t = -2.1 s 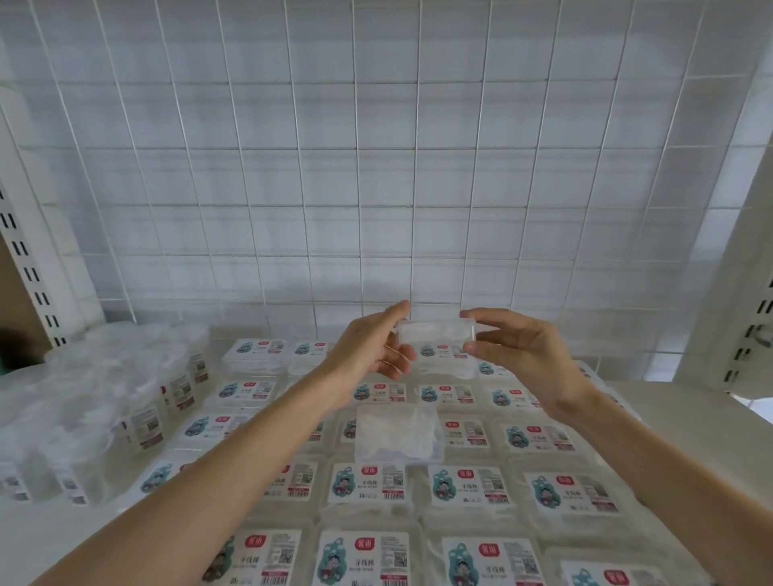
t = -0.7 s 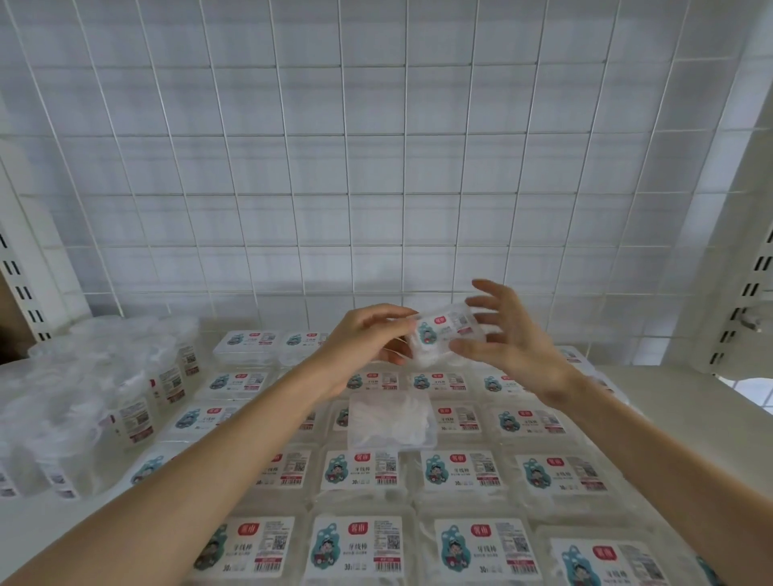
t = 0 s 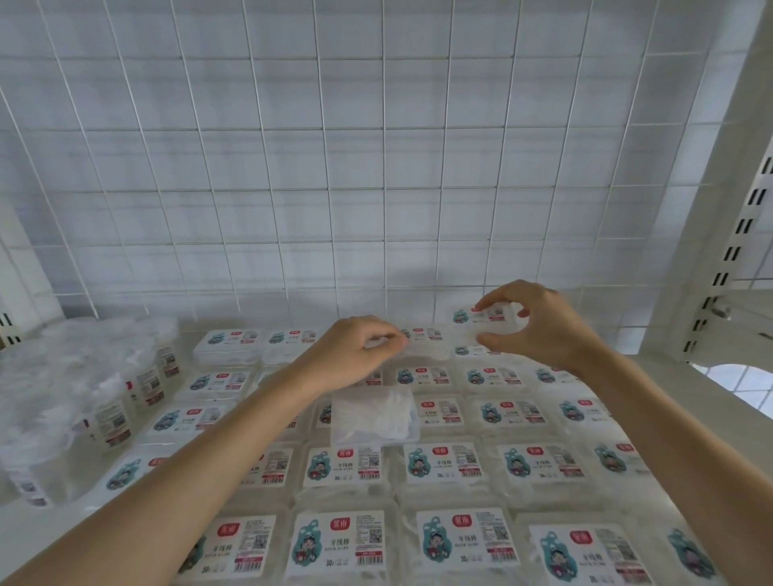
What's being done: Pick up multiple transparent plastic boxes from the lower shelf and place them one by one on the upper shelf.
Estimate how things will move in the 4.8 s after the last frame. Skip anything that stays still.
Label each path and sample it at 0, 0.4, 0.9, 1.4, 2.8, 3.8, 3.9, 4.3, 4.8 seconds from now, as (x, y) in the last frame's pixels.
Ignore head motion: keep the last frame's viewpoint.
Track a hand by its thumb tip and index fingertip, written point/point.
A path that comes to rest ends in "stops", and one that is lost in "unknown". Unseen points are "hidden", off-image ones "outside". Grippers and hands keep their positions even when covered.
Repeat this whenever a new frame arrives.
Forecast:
transparent plastic floss box: (483, 323) (488, 339) stops
transparent plastic floss box: (374, 416) (374, 416) (374, 416) (374, 416) (428, 327) (425, 327) (420, 331) (427, 350) (438, 329)
left hand: (404, 339)/(412, 337) (407, 347)/(412, 340) (406, 350)/(411, 339) (374, 328)/(379, 326) (401, 330)/(399, 314) (396, 320)/(398, 319) (396, 323)/(393, 316) (401, 326)/(410, 316) (425, 340)/(423, 326)
right hand: (477, 338)/(474, 309) (484, 352)/(478, 327) (474, 353)/(471, 332) (409, 418)/(393, 370) (446, 355)/(441, 293) (456, 344)/(445, 315) (457, 346)/(442, 320) (447, 325)/(440, 315) (445, 336)/(443, 302)

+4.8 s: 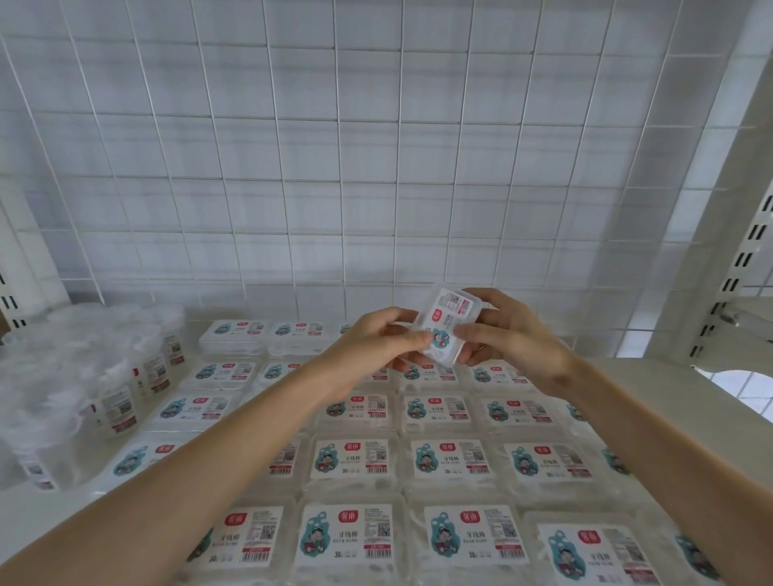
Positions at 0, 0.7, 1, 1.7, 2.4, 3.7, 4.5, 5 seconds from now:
transparent plastic floss box: (447, 325) (437, 322) (469, 285) (570, 335) (553, 338) (554, 345) stops
left hand: (433, 336)/(430, 322) (406, 297)/(415, 303) (431, 310)/(425, 297) (515, 365)/(496, 327) (512, 369)/(495, 328) outside outside (388, 555)/(367, 509)
right hand: (454, 333)/(452, 299) (445, 346)/(447, 303) (476, 308)/(479, 269) (574, 357)/(576, 322) (560, 355)/(559, 327) outside outside (443, 570)/(445, 504)

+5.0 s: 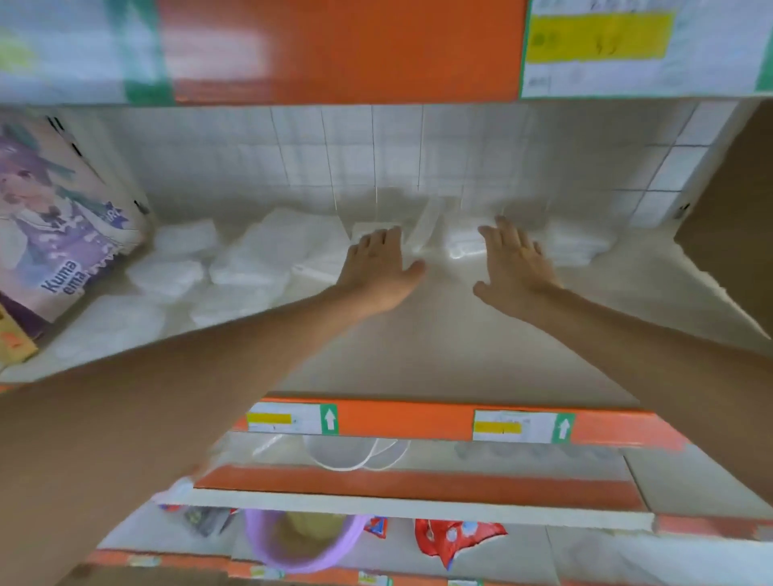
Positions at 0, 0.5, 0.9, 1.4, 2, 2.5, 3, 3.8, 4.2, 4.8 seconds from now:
transparent plastic floss box: (423, 227) (430, 231) (405, 284) (364, 326) (317, 341) (236, 373) hidden outside outside outside
transparent plastic floss box: (465, 239) (465, 241) (484, 274) (456, 325) (450, 348) (436, 380) hidden outside outside outside
left hand: (419, 258)/(395, 226) (435, 238)/(421, 223) (396, 307)/(395, 263) (382, 357)/(367, 309) (323, 369)/(333, 315) (278, 415)/(294, 313) unknown
right hand: (477, 283)/(483, 225) (475, 249)/(472, 214) (480, 290)/(475, 262) (449, 338)/(443, 307) (435, 371)/(443, 312) (400, 409)/(409, 304) unknown

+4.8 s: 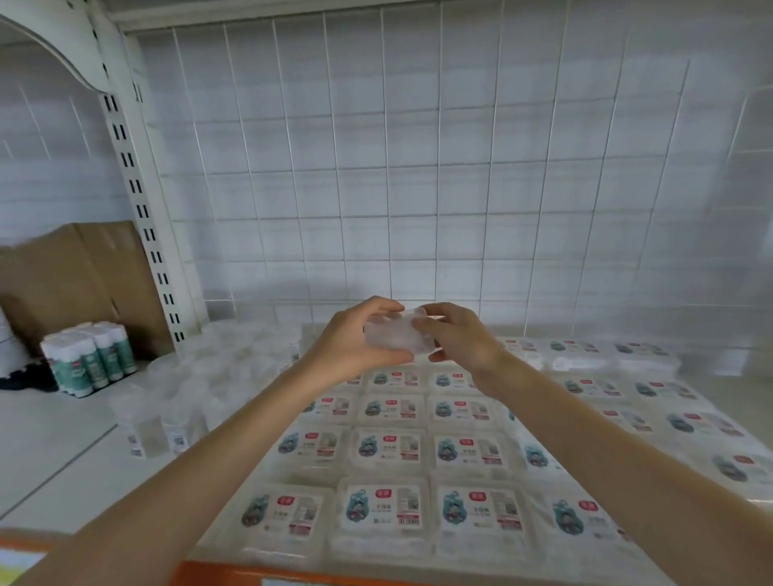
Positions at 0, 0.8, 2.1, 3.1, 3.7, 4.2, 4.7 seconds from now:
transparent plastic floss box: (400, 332) (356, 333) (350, 348) (330, 363) (324, 363) (310, 368) (310, 368)
left hand: (412, 359)/(403, 310) (366, 314)/(379, 363) (378, 332)/(384, 327) (375, 386)/(365, 351) (352, 382)/(358, 342) (384, 386)/(374, 331) (416, 404)/(422, 373)
right hand: (413, 317)/(414, 314) (406, 348)/(402, 324) (402, 339)/(410, 334) (407, 349)/(422, 326) (407, 352)/(416, 331) (403, 348)/(410, 327) (457, 344)/(458, 330)

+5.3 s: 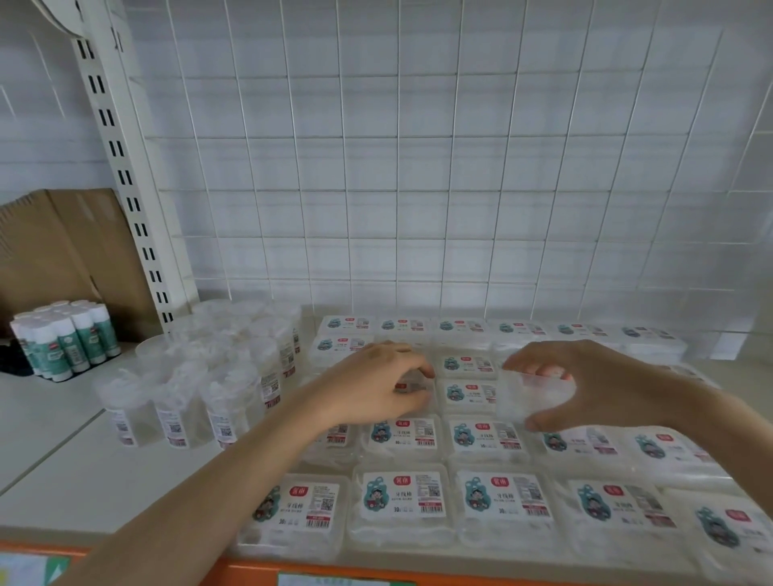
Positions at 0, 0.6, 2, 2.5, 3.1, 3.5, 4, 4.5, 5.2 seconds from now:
transparent plastic floss box: (535, 396) (405, 321) (420, 340) (415, 326) (411, 328) (408, 349) (403, 351) stops
left hand: (430, 388)/(436, 368) (388, 302)/(389, 296) (398, 302)/(406, 298) (397, 313)/(401, 304) (362, 313)/(371, 298) (371, 372)/(371, 330) (372, 374)/(371, 330) (396, 372)/(380, 317) (334, 576)/(322, 450)
right hand: (521, 430)/(496, 364) (396, 319)/(407, 282) (410, 331)/(404, 305) (416, 331)/(425, 291) (414, 352)/(421, 311) (411, 368)/(414, 331) (406, 365)/(408, 336) (404, 343)/(406, 315) (385, 507)/(407, 418)

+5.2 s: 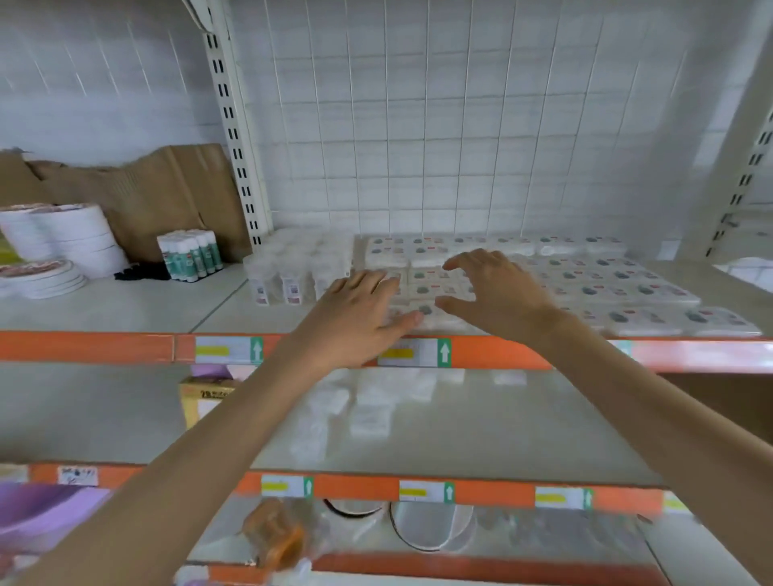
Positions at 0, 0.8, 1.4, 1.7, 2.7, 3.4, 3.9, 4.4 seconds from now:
transparent plastic floss box: (371, 419) (371, 419) (371, 419) (376, 424) (384, 458) (401, 478) (414, 353) (475, 243)
transparent plastic floss box: hidden (393, 390) (393, 390) (393, 390) (410, 431) (482, 479) (531, 373) (543, 274)
left hand: (416, 312)/(398, 277) (383, 502)/(360, 453) (375, 454)/(366, 425) (377, 440)/(370, 415) (387, 472)/(380, 434) (407, 491)/(394, 436) (434, 376)/(414, 313) (482, 261)/(467, 225)
right hand: (436, 297)/(443, 262) (419, 479)/(422, 434) (403, 436)/(408, 392) (388, 409)/(393, 374) (414, 446)/(418, 409) (480, 479)/(481, 420) (520, 387)/(522, 328) (524, 293)/(523, 263)

